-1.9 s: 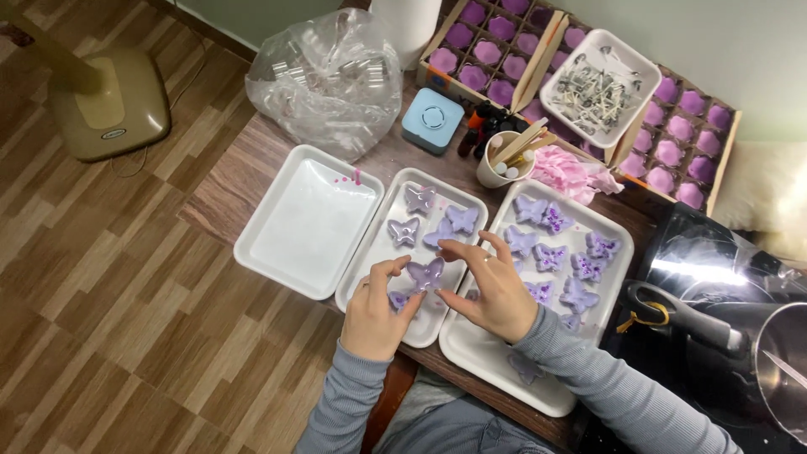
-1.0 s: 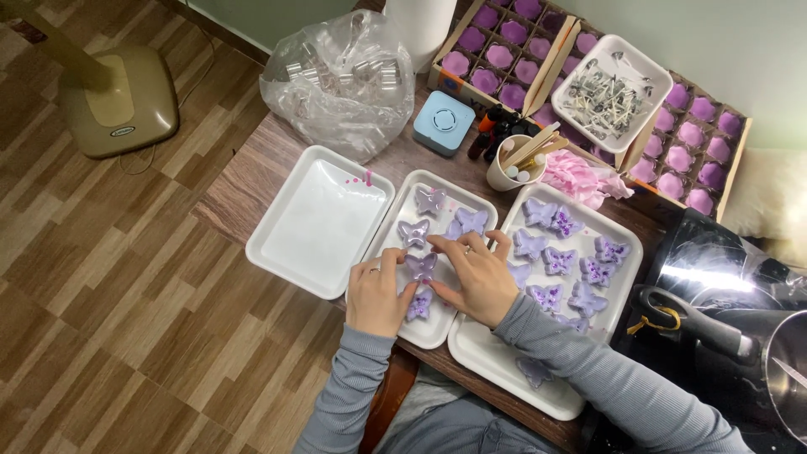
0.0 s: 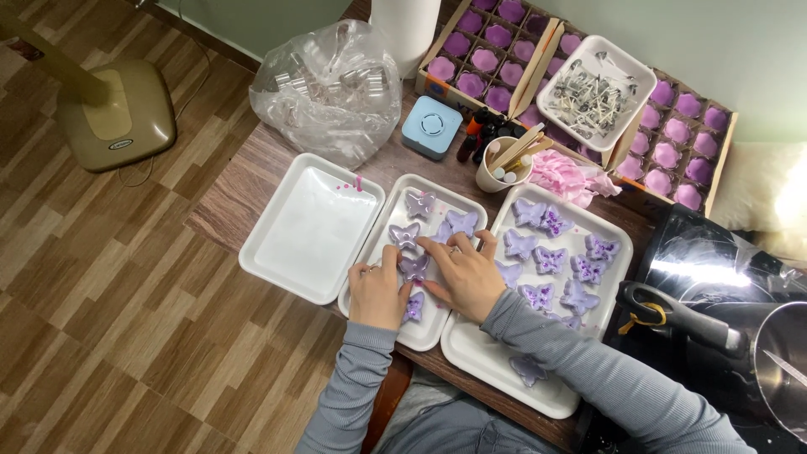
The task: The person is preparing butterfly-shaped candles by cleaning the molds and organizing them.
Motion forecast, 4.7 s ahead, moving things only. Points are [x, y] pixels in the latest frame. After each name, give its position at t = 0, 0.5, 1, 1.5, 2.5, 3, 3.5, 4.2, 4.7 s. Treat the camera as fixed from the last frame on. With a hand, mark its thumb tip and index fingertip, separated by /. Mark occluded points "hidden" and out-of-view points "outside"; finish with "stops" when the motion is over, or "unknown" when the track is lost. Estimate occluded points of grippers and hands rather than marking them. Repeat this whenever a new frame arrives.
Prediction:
plain lavender butterfly candle: hidden hidden [498, 308] [499, 310] [508, 278] [434, 170] [432, 162] [429, 169] [429, 168]
plain lavender butterfly candle: hidden hidden [521, 331] [518, 331] [541, 240] [466, 186] hidden hidden [454, 175]
left hand: [410, 285]/[397, 255] [419, 285]/[398, 259] [481, 326]/[482, 289] [491, 325]/[499, 283] [493, 285]/[499, 249] [426, 180]/[429, 147] [433, 177]/[427, 143] [432, 177]/[428, 150] [491, 234]/[485, 217]
right hand: [427, 285]/[420, 238] [447, 285]/[442, 243] [514, 326]/[516, 293] [521, 352]/[518, 304] [535, 249]/[554, 213] [464, 200]/[475, 172] [456, 180]/[457, 170] [448, 179]/[449, 171] [521, 190]/[529, 172]

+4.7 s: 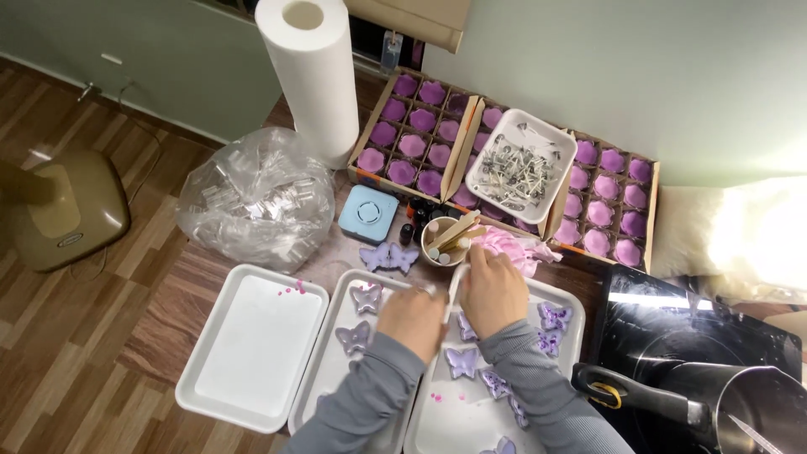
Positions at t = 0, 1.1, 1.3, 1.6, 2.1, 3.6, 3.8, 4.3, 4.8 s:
plain lavender butterfly candle: [467, 328] [475, 331] [472, 335] [445, 332] [364, 263] [365, 247] stops
plain lavender butterfly candle: hidden [479, 288] [485, 294] [473, 302] [394, 259] [398, 248] stops
plain lavender butterfly candle: [462, 362] [462, 362] [462, 362] [462, 362] hidden [467, 355] [470, 358] [463, 352] [436, 351]
plain lavender butterfly candle: [502, 448] [502, 448] [502, 448] [502, 448] [502, 448] [502, 448] [502, 448] outside [460, 404]
left hand: [445, 323]/[437, 305] [466, 340]/[472, 313] [469, 348]/[470, 315] [444, 354]/[434, 316] [372, 279]/[346, 257] [454, 361]/[457, 348] [456, 366]/[458, 352] [453, 368]/[452, 350] [431, 372]/[430, 337]
right hand: [468, 274]/[473, 255] [492, 299]/[491, 284] [486, 312]/[493, 288] [472, 318]/[481, 290] [397, 273]/[410, 257] [503, 404]/[493, 359] [501, 392]/[497, 359] outside/[490, 436] [478, 434]/[466, 394]

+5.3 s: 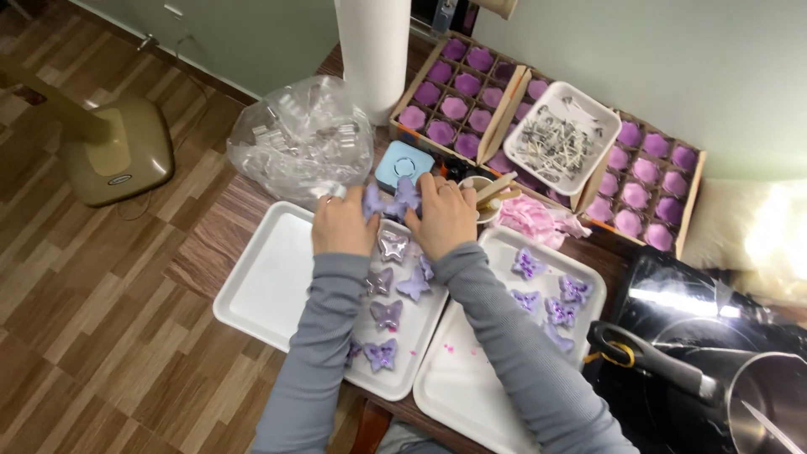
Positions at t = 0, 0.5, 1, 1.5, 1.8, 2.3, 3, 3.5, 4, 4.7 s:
plain lavender butterfly candle: [375, 202] [387, 162] [394, 172] stops
plain lavender butterfly candle: [405, 195] [404, 162] [420, 169] stops
plain lavender butterfly candle: [557, 338] [557, 338] [557, 338] [557, 338] [547, 331] [545, 329] [523, 316] [523, 316] [511, 302] [415, 207]
lavender butterfly candle with purple flecks: hidden hidden hidden hidden [513, 327] [515, 313] [501, 294] [506, 260] stops
left hand: [377, 217]/[361, 193] [390, 177]/[373, 157] [399, 187]/[383, 160] [475, 284]/[467, 250] [498, 346]/[501, 295] [503, 327]/[506, 285] [482, 289]/[490, 278] [511, 278]/[493, 253] [489, 289]/[489, 266] [412, 238]/[404, 208]
right hand: [408, 210]/[420, 190] [405, 176]/[419, 165] [417, 199]/[428, 188] [481, 324]/[493, 294] [558, 354]/[552, 323] [565, 341]/[554, 310] [534, 330]/[528, 297] [529, 336]/[529, 299] [512, 325]/[518, 289] [423, 229]/[424, 196]

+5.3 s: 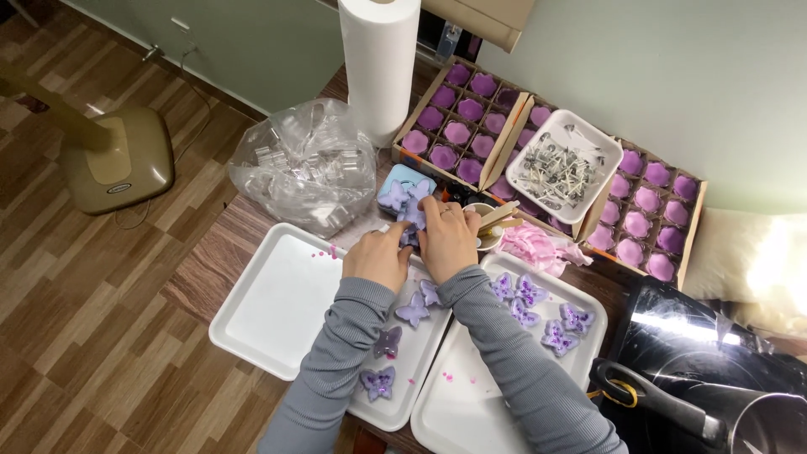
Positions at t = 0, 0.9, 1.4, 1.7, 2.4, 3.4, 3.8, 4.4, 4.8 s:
clear plastic butterfly mold: hidden hidden hidden hidden [327, 240] [337, 209] [381, 331] [479, 383] [473, 381]
clear plastic butterfly mold: hidden hidden hidden hidden [325, 181] [369, 250] [423, 288] [497, 368] [501, 364]
left hand: [408, 250]/[406, 222] [376, 287]/[370, 252] [323, 226]/[322, 202] [319, 239]/[319, 231] [341, 243]/[335, 235] [345, 218]/[328, 194] [398, 325]/[390, 310] [469, 385]/[478, 381] [467, 385]/[471, 387]
right hand: [419, 234]/[421, 209] [383, 275]/[373, 247] [346, 199]/[332, 184] [352, 186]/[339, 157] [337, 185]/[333, 159] [378, 256]/[369, 220] [414, 291]/[427, 259] [499, 362]/[498, 347] [506, 358]/[497, 346]

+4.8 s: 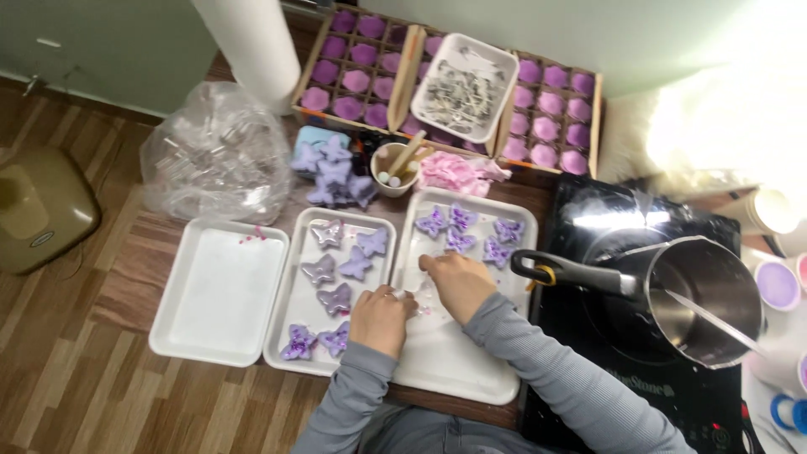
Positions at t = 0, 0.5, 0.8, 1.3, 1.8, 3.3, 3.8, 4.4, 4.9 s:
clear plastic butterfly mold: hidden hidden hidden hidden hidden [216, 199] [386, 348] [434, 360] [433, 354]
clear plastic butterfly mold: hidden hidden hidden hidden hidden [288, 161] [425, 318] [439, 310] [445, 287]
left hand: [409, 310]/[415, 311] [409, 314]/[417, 314] [403, 307]/[417, 301] [284, 249]/[278, 234] [236, 179]/[230, 157] [239, 211]/[218, 180] [399, 363]/[395, 329] [434, 379]/[429, 348] [431, 320]/[432, 305]
right hand: [437, 275]/[427, 266] [442, 283]/[435, 274] [433, 283]/[426, 274] [299, 229]/[293, 217] [267, 172]/[247, 151] [264, 184]/[264, 149] [420, 342]/[414, 307] [445, 334]/[434, 306] [453, 308]/[441, 274]

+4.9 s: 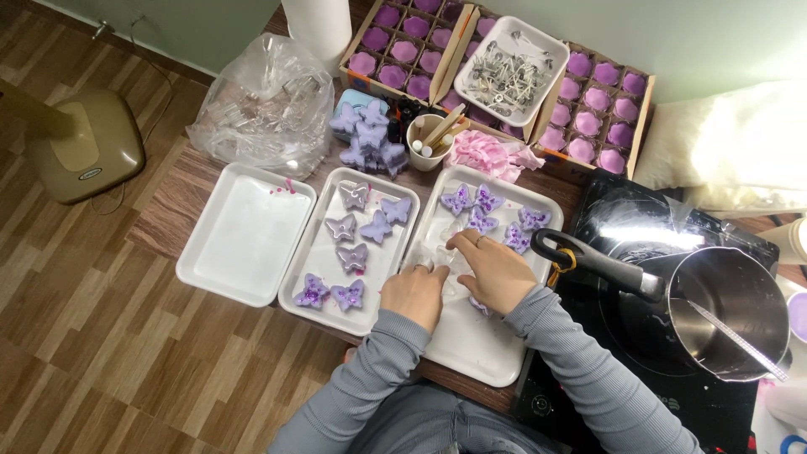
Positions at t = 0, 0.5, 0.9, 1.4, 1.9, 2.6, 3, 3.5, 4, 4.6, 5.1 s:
clear plastic butterfly mold: [455, 261] [453, 260] [452, 260] [434, 261] [441, 261] [435, 260] hidden hidden hidden hidden hidden
left hand: [437, 292]/[440, 277] [428, 317]/[426, 281] [432, 336]/[415, 298] [422, 285]/[410, 251] [432, 292]/[409, 250] [426, 297]/[413, 279] [378, 254]/[369, 233] [279, 187]/[265, 166] [237, 131]/[235, 133] [256, 138]/[239, 136] [263, 134]/[243, 128]
right hand: [460, 280]/[453, 245] [465, 281]/[458, 242] [451, 327]/[443, 284] [442, 286]/[444, 249] [451, 270]/[456, 237] [431, 267]/[447, 249] [383, 237]/[397, 222] [287, 155]/[282, 145] [273, 155]/[264, 127] [278, 147]/[262, 120] [279, 155]/[259, 127]

